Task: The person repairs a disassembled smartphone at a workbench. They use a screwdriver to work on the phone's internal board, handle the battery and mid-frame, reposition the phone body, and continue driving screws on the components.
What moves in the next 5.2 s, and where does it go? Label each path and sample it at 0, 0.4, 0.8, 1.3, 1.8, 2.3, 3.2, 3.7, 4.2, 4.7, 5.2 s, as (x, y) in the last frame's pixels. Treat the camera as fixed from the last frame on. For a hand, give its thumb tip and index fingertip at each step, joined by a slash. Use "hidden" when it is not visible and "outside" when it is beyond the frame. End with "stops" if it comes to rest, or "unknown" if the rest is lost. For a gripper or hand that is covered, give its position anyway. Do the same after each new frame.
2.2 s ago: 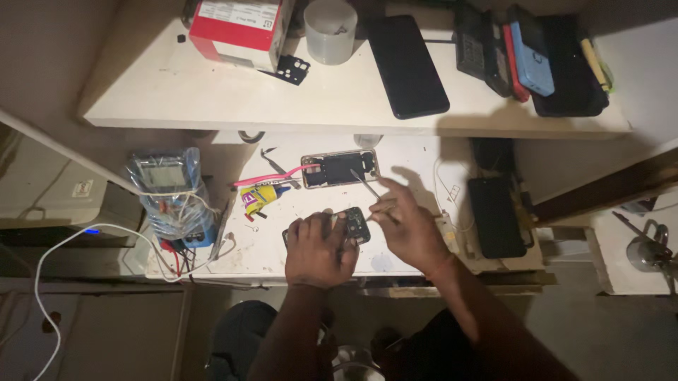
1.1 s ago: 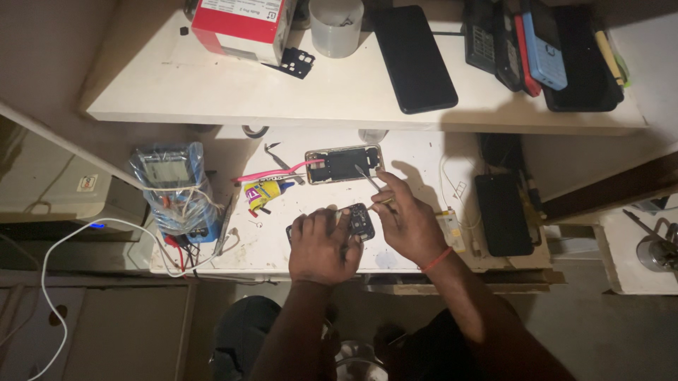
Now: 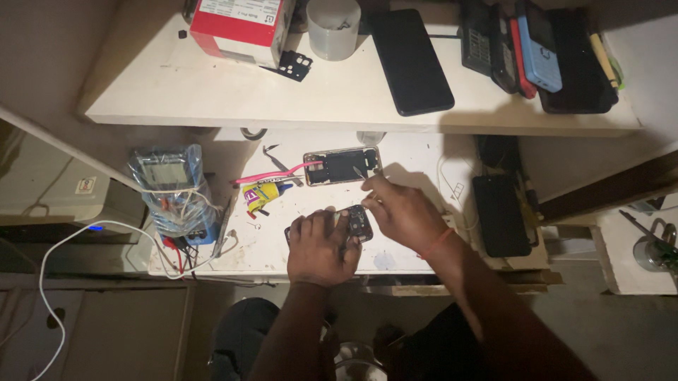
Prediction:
yellow-green precision screwdriver: (373, 199) (371, 197) (368, 199) (366, 201) (373, 197) (369, 196) (361, 197) (411, 160) (430, 159) (423, 166) (380, 202)
right hand: (364, 202)/(366, 187) (358, 203)/(366, 187) (357, 202)/(362, 196) (361, 203)/(359, 192) (365, 202)/(377, 190) (361, 200)/(364, 187) (358, 202)/(350, 182) (403, 172)/(406, 141) (430, 169)/(430, 159) (425, 167)/(428, 163) (377, 207)/(377, 202)

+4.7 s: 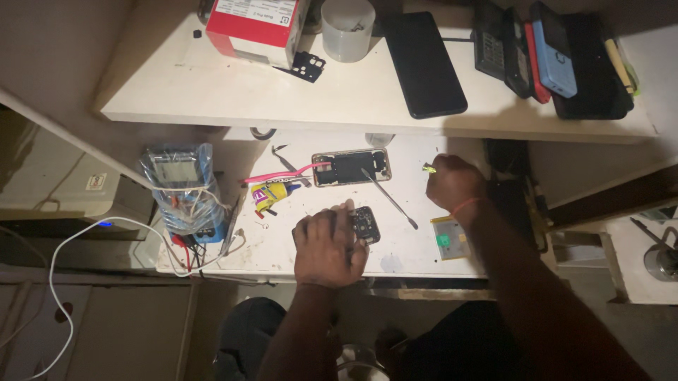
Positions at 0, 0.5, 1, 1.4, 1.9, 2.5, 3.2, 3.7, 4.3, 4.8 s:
yellow-green precision screwdriver: (430, 169) (387, 205) (361, 223) (361, 223) (363, 220) (362, 218) (385, 176) (392, 201) (391, 200) (386, 202)
left hand: (358, 244)/(341, 205) (355, 246)/(339, 208) (358, 243)/(342, 211) (360, 244)/(343, 210) (360, 245)/(342, 211) (358, 245)/(341, 210) (360, 245)/(342, 210) (358, 246)/(353, 219) (356, 247)/(346, 221) (356, 247)/(345, 218)
right hand: (432, 171)/(435, 167) (383, 209)/(383, 205) (366, 227)/(358, 219) (371, 225)/(356, 220) (370, 224)/(360, 218) (367, 222)/(360, 215) (378, 184)/(372, 186) (400, 189)/(403, 177) (395, 193)/(414, 168) (380, 205)/(392, 179)

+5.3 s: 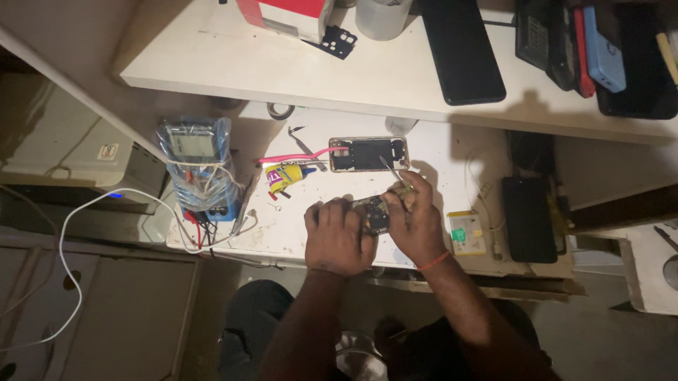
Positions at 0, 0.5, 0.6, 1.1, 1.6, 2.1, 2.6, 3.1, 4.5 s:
yellow-green precision screwdriver: (399, 193) (399, 193) (399, 192) (386, 196) (383, 203) (371, 213) (370, 214) (369, 209) hidden
right hand: (390, 196)/(406, 171) (390, 196)/(403, 171) (390, 196)/(403, 172) (379, 204)/(391, 179) (375, 203)/(375, 178) (369, 207)/(367, 195) (368, 209)/(361, 185) (366, 209)/(357, 181) (358, 209)/(366, 196)

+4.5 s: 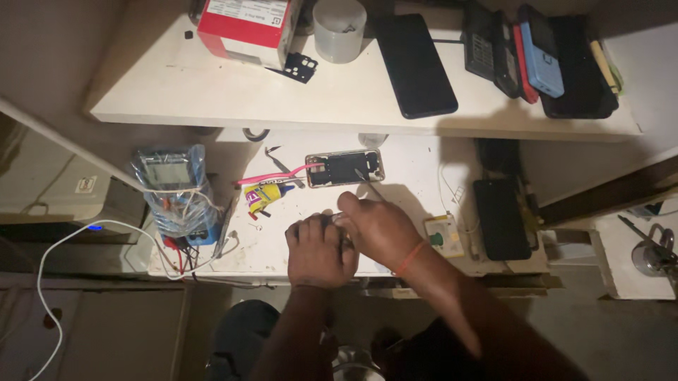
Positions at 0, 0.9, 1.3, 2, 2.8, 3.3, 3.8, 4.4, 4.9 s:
yellow-green precision screwdriver: hidden (409, 167) (447, 182) (427, 189) (428, 191) (423, 185) (392, 221) (379, 229) (381, 226)
right hand: (339, 222)/(347, 208) (398, 164)/(412, 140) (430, 161)/(430, 156) (428, 199)/(424, 191) (427, 199)/(425, 188) (429, 198)/(423, 185) (392, 227)/(388, 221) (383, 235)/(372, 222) (378, 230)/(376, 228)

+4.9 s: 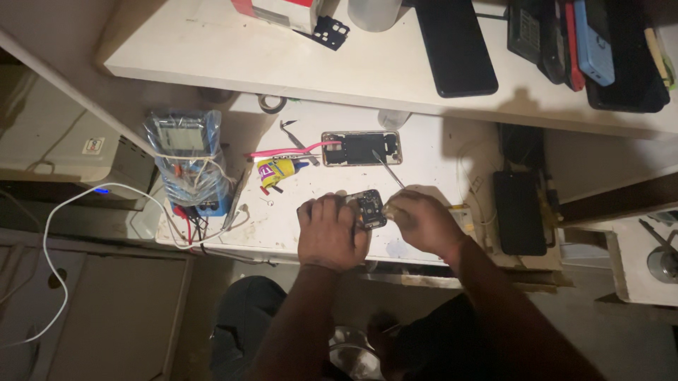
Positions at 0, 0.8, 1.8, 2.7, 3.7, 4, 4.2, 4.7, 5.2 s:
yellow-green precision screwdriver: (391, 212) (391, 205) (392, 207) (395, 210) (393, 195) (392, 196) (392, 196) (388, 192) (386, 193)
right hand: (388, 215)/(387, 213) (383, 212)/(381, 208) (381, 214)/(382, 210) (390, 214)/(388, 207) (384, 197)/(390, 186) (382, 197)/(387, 187) (380, 198)/(388, 189) (375, 196)/(385, 170) (376, 198)/(384, 174)

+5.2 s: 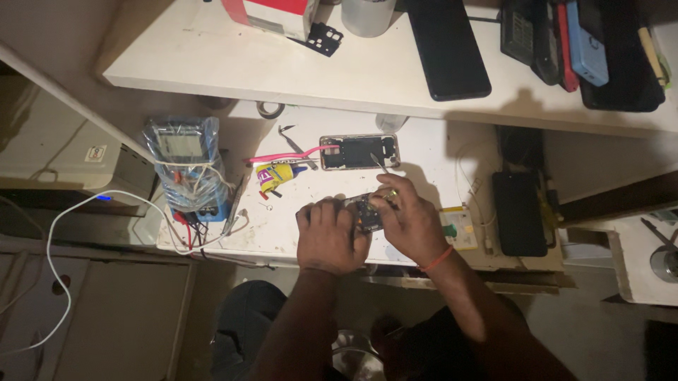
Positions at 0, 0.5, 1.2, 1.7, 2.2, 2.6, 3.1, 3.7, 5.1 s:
yellow-green precision screwdriver: (386, 196) (374, 200) (364, 199) (370, 201) (367, 199) (364, 198) (364, 204) (368, 199) (372, 193)
right hand: (375, 200)/(383, 177) (366, 204)/(366, 173) (364, 204)/(349, 167) (368, 203)/(387, 205) (352, 208)/(356, 197) (362, 201)/(355, 181) (358, 204)/(351, 172) (365, 205)/(363, 170) (368, 201)/(368, 166)

